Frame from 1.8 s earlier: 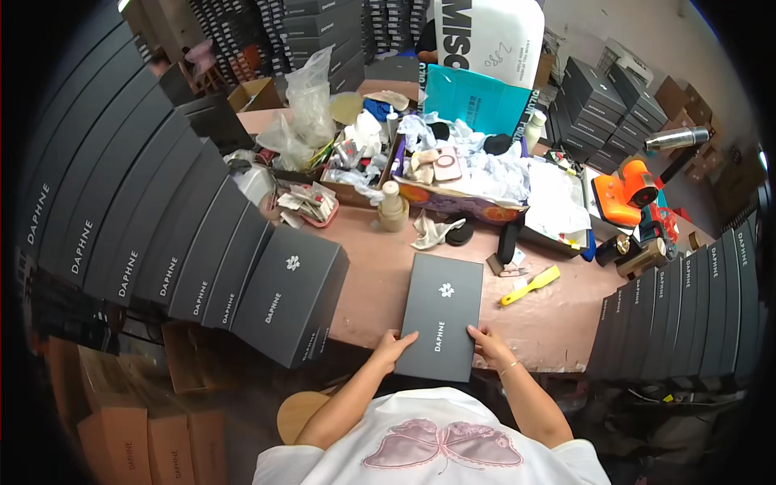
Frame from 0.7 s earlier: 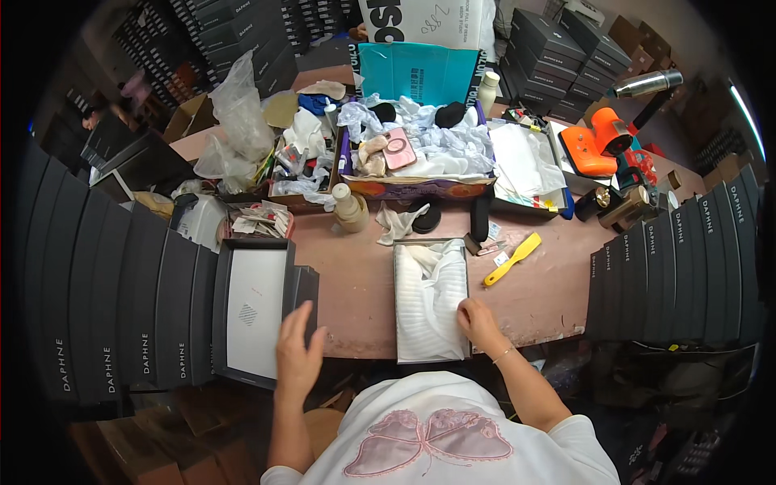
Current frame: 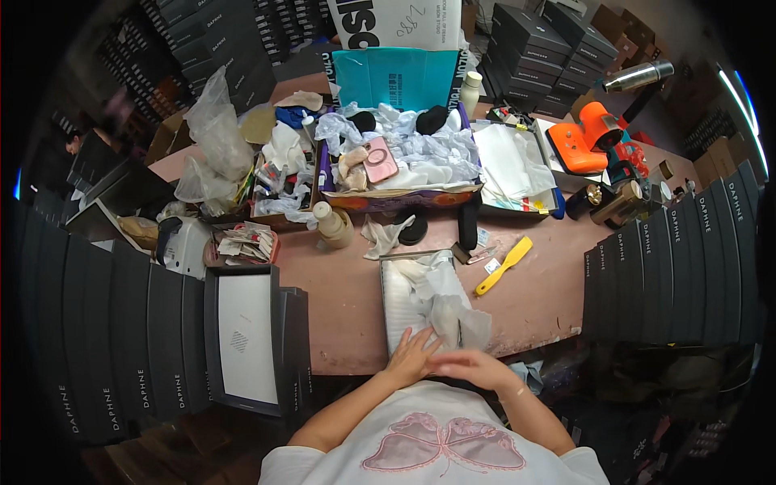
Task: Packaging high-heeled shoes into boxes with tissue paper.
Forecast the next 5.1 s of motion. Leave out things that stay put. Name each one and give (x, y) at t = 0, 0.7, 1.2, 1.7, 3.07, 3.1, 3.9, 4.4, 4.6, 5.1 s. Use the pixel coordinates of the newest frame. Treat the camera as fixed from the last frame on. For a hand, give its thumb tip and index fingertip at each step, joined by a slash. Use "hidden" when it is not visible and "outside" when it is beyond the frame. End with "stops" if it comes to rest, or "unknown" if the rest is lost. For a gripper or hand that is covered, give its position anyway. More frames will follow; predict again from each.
cream high-heeled shoe: hidden (447, 301) (539, 304) (549, 305) stops
cream high-heeled shoe: hidden hidden hidden hidden (402, 304) (400, 303) (395, 327) (477, 256) (493, 242) (390, 359)
white translucent shoe bag: hidden (447, 301) (540, 306) (549, 305) stops
white translucent shoe bag: hidden hidden hidden hidden (409, 321) (406, 322) (370, 383) (401, 322) (429, 317) (430, 338)
white ribbed wrapping sheet: (444, 309) (454, 294) (443, 312) (379, 308) (410, 304) stops
clear plastic toe support: hidden hidden hidden hidden hidden hidden hidden (489, 284) (505, 279) (405, 331)
left hand: (432, 368)/(437, 341) (426, 352)/(428, 320) (411, 341)/(402, 336) (385, 393)/(393, 398) (368, 319)/(359, 306) (374, 321)/(361, 304) (341, 321)/(368, 324) (342, 323)/(347, 303) (427, 328)/(422, 317) (383, 333)/(407, 345)
right hand: (443, 369)/(431, 362) (425, 292)/(432, 257) (550, 298)/(558, 283) (388, 343)/(384, 327) (409, 334)/(419, 316) (407, 333)/(416, 318) (404, 358)/(404, 328) (491, 297)/(501, 279) (507, 299)/(514, 276) (421, 329)/(417, 309)

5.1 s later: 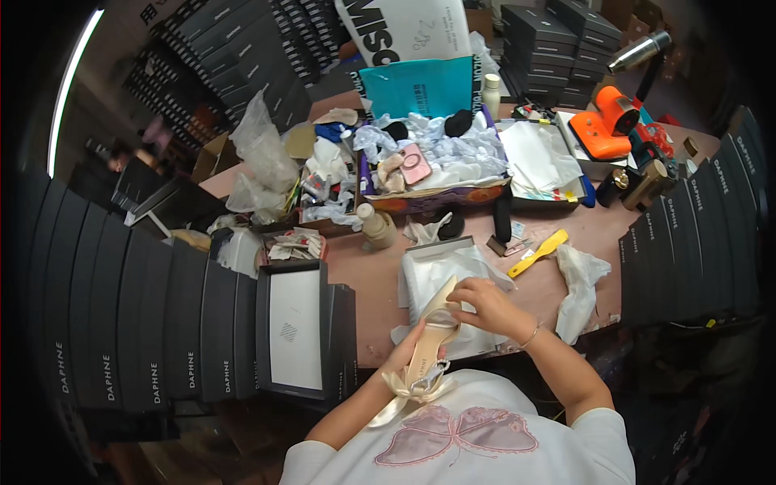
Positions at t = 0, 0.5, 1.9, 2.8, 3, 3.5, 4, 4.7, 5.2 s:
cream high-heeled shoe: (428, 346) (436, 349) (428, 348) (430, 342) (428, 342) (428, 364) (420, 358) (430, 345) (422, 343)
clear plastic toe support: (441, 316) (427, 326) hidden hidden hidden hidden hidden hidden hidden
white toe insert: hidden hidden (414, 323) (453, 274) (453, 274) (453, 274) (453, 274) (453, 274) (443, 295)
left hand: (422, 322)/(446, 333) (431, 347)/(427, 336) (414, 341)/(411, 328) (394, 331)/(421, 318) (388, 313)/(409, 308) (401, 303)/(403, 297) (388, 310)/(398, 300) (394, 343)/(414, 331) (393, 330)/(426, 328)
right hand: (457, 314)/(452, 295) (433, 331)/(432, 324) (462, 297)/(455, 277) (397, 330)/(411, 331) (393, 333)/(406, 334) (392, 337)/(386, 322) (381, 351)/(385, 332) (400, 344)/(407, 330) (463, 258)/(458, 253)

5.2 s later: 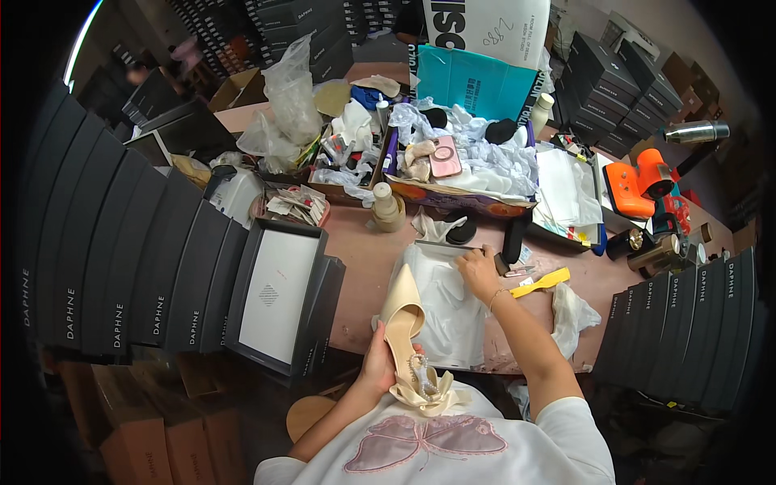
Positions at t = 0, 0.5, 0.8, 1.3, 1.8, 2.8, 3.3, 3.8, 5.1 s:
cream high-heeled shoe: (571, 321) (571, 321) (571, 321) (571, 321) (571, 321) (566, 329) (470, 337) (415, 306) (413, 366)
cream high-heeled shoe: (404, 343) (425, 339) (406, 347) (416, 351) (406, 347) (455, 306) stops
white translucent shoe bag: (571, 321) (571, 321) (571, 321) (571, 321) (571, 321) (568, 325) (474, 327) (414, 298) (355, 247)
white toe insert: (441, 303) (425, 321) (404, 326) (403, 324) (403, 322) hidden hidden hidden hidden
left hand: (376, 320)/(409, 327) (416, 335)/(419, 323) (400, 335)/(412, 334) (403, 330)/(421, 334) (390, 328)/(412, 332) (437, 298)/(428, 278) (466, 330)/(471, 329) (416, 312)/(409, 292) (437, 318)/(453, 348)
right hand: (463, 265)/(459, 259) (433, 318)/(434, 313) (452, 283)/(441, 269) (414, 316)/(406, 292) (436, 315)/(437, 294) (548, 337)/(576, 316) (503, 297)/(505, 297) (449, 361)/(442, 336) (448, 349)/(442, 312)

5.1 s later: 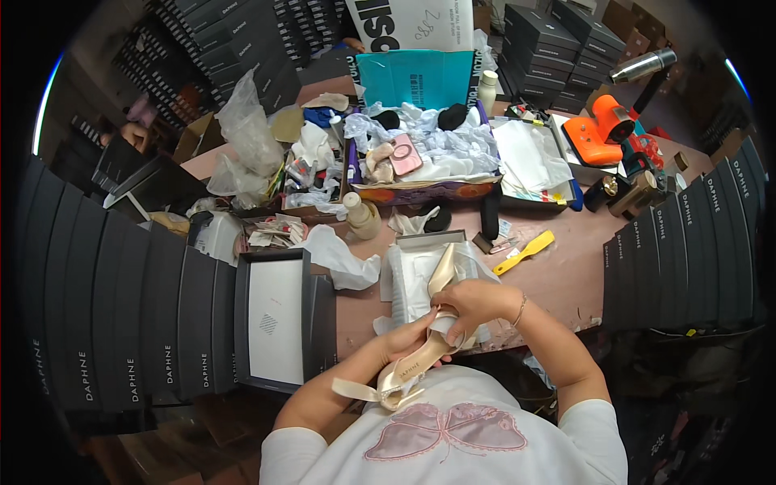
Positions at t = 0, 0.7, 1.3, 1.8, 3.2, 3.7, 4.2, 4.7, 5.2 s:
cream high-heeled shoe: (418, 358) (403, 343) (417, 347) (400, 348) (398, 343) (406, 329) (413, 335) (399, 337) (416, 333)
clear plastic toe support: (444, 323) (434, 301) hidden hidden hidden hidden (412, 262) stops
white toe insert: hidden (394, 325) (404, 321) hidden (436, 255) (434, 246) (403, 319) (393, 320) (390, 320)
left hand: (432, 308)/(456, 333) (373, 324)/(403, 323) (389, 327)/(414, 322) (370, 327)/(397, 323) (379, 300)/(395, 297) (379, 317)/(415, 312) (410, 330)/(413, 321) (397, 328)/(417, 329) (402, 323)/(418, 317)
right hand: (450, 334)/(436, 301) (426, 315)/(431, 301) (410, 335)/(409, 326) (437, 311)/(444, 303) (400, 361)/(394, 339) (447, 259)/(445, 256) (422, 329)/(422, 316) (434, 252)/(436, 251) (405, 312)/(391, 288)

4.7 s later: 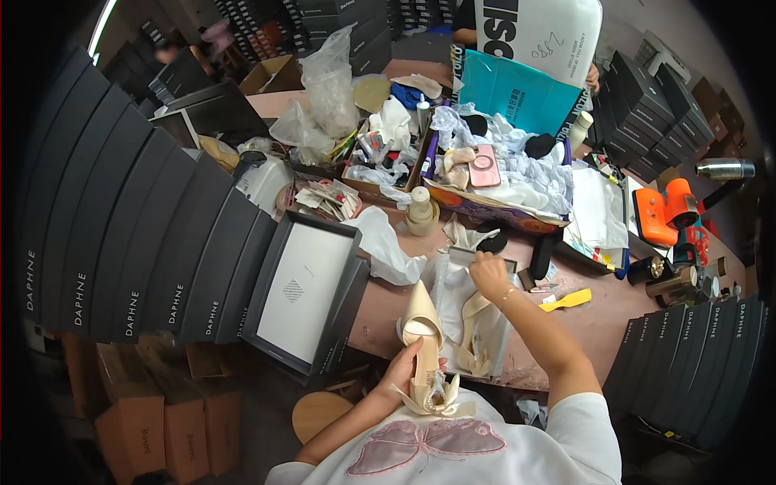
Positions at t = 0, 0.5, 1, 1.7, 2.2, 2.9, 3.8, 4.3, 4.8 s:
cream high-heeled shoe: (426, 352) (441, 355) (423, 354) (464, 357) (553, 364) (543, 346) (506, 327) (509, 351) (571, 352)
cream high-heeled shoe: (473, 329) (473, 329) (473, 329) (473, 329) (497, 326) (500, 323) (496, 331) (504, 346) (517, 331)
clear plastic toe support: (458, 278) (458, 278) (464, 300) (472, 332) (570, 344) (563, 341) hidden hidden hidden
left hand: (419, 336)/(437, 342) (426, 333)/(441, 331) (403, 333)/(430, 338) (452, 331)/(470, 338) (455, 332)/(467, 321) (459, 319)/(472, 314) (460, 347)/(466, 337) (473, 318)/(484, 323) (484, 339)/(488, 331)
right hand: (477, 271)/(478, 271) (432, 323)/(427, 296) (459, 286)/(457, 270) (471, 334)/(488, 313) (570, 344)/(579, 340) (542, 358)/(550, 343) (497, 359)/(490, 347) (519, 340)/(502, 336) (577, 331)/(587, 324)

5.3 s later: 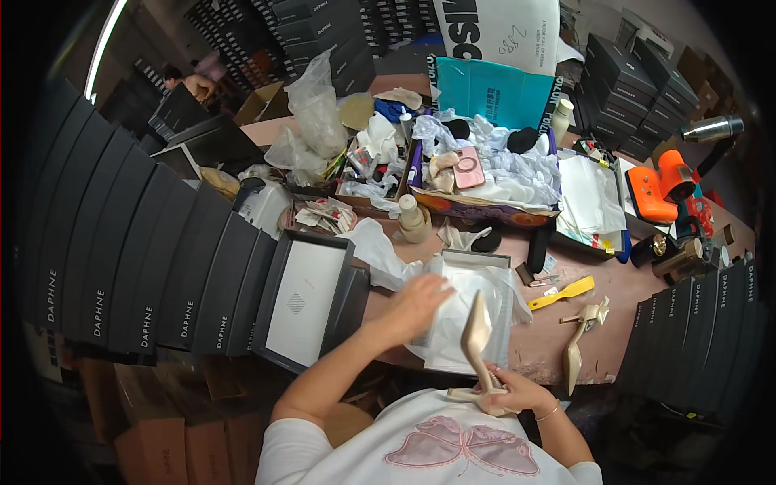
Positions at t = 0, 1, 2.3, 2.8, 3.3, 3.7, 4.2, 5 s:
cream high-heeled shoe: (481, 354) (543, 350) (514, 368) (520, 344) (464, 311) (518, 357) (547, 350) (460, 312)
white translucent shoe bag: (381, 256) hidden hidden hidden hidden hidden hidden (462, 209)
white translucent shoe bag: (456, 318) (468, 318) (526, 314) (520, 333) (462, 309) (520, 356) (542, 351) (453, 318)
left hand: (436, 312)/(452, 296) (438, 352)/(447, 333) (505, 378)/(520, 368) (510, 408)/(530, 402) (436, 334)/(448, 330) (466, 404)/(488, 355) (460, 256)/(462, 258) (477, 277)/(481, 270)
right hand: (485, 402)/(478, 373) (568, 353)/(530, 357) (495, 376)/(509, 344) (523, 335)/(513, 315) (426, 348)/(439, 319) (521, 357)/(501, 346) (536, 364)/(524, 348) (442, 338)/(457, 324)

